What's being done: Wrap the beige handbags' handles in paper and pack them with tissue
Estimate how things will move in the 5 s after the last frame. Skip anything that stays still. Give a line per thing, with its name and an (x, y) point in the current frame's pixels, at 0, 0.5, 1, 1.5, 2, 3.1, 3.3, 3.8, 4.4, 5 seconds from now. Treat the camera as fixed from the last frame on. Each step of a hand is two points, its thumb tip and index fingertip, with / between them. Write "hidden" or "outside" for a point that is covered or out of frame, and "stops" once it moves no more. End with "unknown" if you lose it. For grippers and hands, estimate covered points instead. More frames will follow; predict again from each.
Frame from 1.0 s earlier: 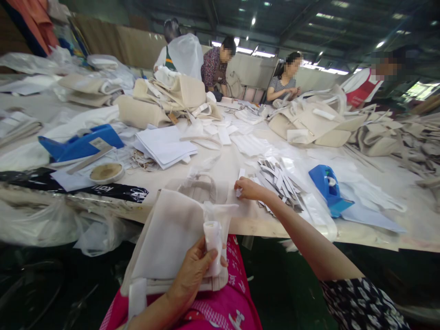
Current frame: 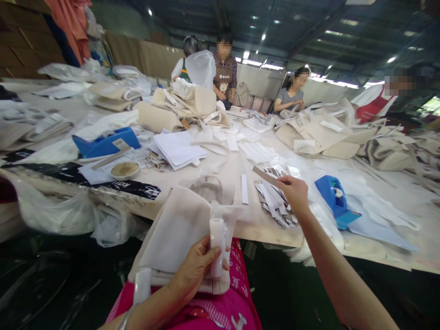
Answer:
beige handbag wrapped in tissue: (186, 237) (179, 242) (180, 243) (180, 243) (180, 244) (180, 244) (179, 243) (178, 244) (173, 246) (174, 246)
white and grey cardboard strip: (267, 177) (247, 250) (238, 248) (229, 247) (230, 249) (226, 246) (225, 248) (228, 251) hidden hidden
left hand: (223, 246)/(226, 245) (217, 253)/(217, 245) (216, 254)/(211, 246) (216, 253)/(208, 247) (216, 255)/(206, 244) (217, 258)/(209, 245) (218, 258)/(212, 250) (217, 257)/(216, 255) (216, 265)/(215, 261) (210, 251)/(214, 254)
right hand: (277, 182)/(275, 183) (260, 255)/(258, 258) unknown

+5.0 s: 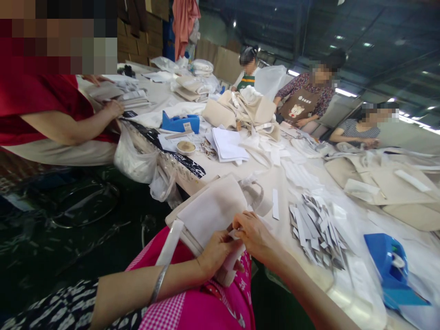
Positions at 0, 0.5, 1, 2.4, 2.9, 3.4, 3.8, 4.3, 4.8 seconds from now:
piece of clear tape: hidden hidden hidden (431, 311) (354, 274) (237, 237) (237, 236) (245, 241) hidden
left hand: (247, 239)/(244, 244) (245, 242)/(242, 244) (242, 246)/(242, 240) (247, 250)/(238, 239) (250, 247)/(236, 239) (247, 245)/(236, 232) (246, 245)/(236, 236) (246, 248)/(237, 239) (246, 250)/(243, 241)
right hand: (242, 231)/(236, 231) (235, 231)/(234, 236) (247, 243)/(233, 239) (437, 300)/(435, 309) (356, 275)/(357, 284) (244, 242)/(241, 250) (245, 244)/(243, 252) (256, 260)/(255, 253) unknown

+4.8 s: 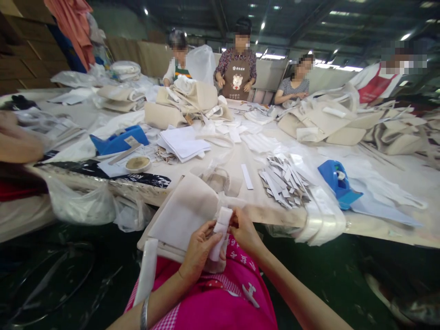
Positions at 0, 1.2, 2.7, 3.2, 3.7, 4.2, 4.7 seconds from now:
beige handbag wrapped in tissue: (189, 218) (206, 226) (213, 205) (214, 204) (216, 187) (221, 184) (221, 204)
left hand: (224, 233)/(222, 225) (181, 210)/(186, 204) (212, 169)/(211, 170) (207, 180)/(209, 183) (206, 106)/(217, 125) (174, 36)/(185, 44) (188, 175)/(201, 174)

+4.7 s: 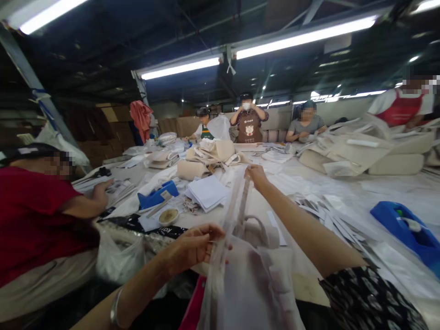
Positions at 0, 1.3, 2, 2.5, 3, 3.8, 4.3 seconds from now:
beige handbag wrapped in tissue: (247, 275) (243, 312) (236, 306) (232, 302) (234, 299) (236, 290) (245, 289)
left hand: (211, 241)/(223, 237) (231, 223)/(232, 223) (216, 214)/(214, 209) (187, 256)/(181, 264) (127, 319)/(137, 311) (221, 206)/(220, 207) (227, 212)/(231, 208)
right hand: (240, 166)/(242, 172) (227, 221)/(227, 220) (217, 261)/(216, 253) (214, 255)/(213, 247) (212, 255)/(212, 248) (237, 226)/(229, 234) (237, 226)/(235, 232)

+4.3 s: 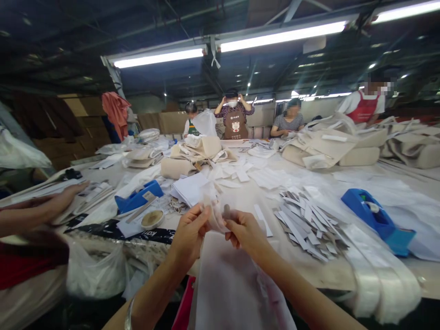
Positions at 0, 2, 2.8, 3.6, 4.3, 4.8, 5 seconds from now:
beige handbag wrapped in tissue: (234, 284) (234, 299) (235, 300) (239, 303) (236, 307) (232, 321) (231, 326)
left hand: (214, 208)/(218, 205) (225, 219)/(224, 213) (229, 219)/(228, 212) (221, 216)/(222, 205) (229, 216)/(237, 208) (223, 225)/(234, 216) (229, 233)/(233, 219)

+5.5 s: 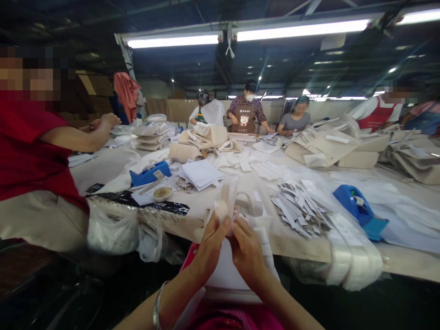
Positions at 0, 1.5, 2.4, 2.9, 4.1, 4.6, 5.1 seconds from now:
beige handbag wrapped in tissue: (234, 257) (238, 257) (232, 251) (228, 254) (227, 249) stops
left hand: (230, 218)/(233, 207) (225, 225)/(233, 227) (224, 213)/(229, 220) (222, 234)/(222, 232) (218, 240)/(223, 240) (209, 251)/(217, 246) (211, 245)/(214, 250)
right hand: (229, 232)/(222, 228) (222, 257)/(215, 239) (220, 245)/(214, 233) (221, 242)/(214, 234) (219, 258)/(219, 252) (213, 244)/(211, 245) (252, 253)/(248, 254)

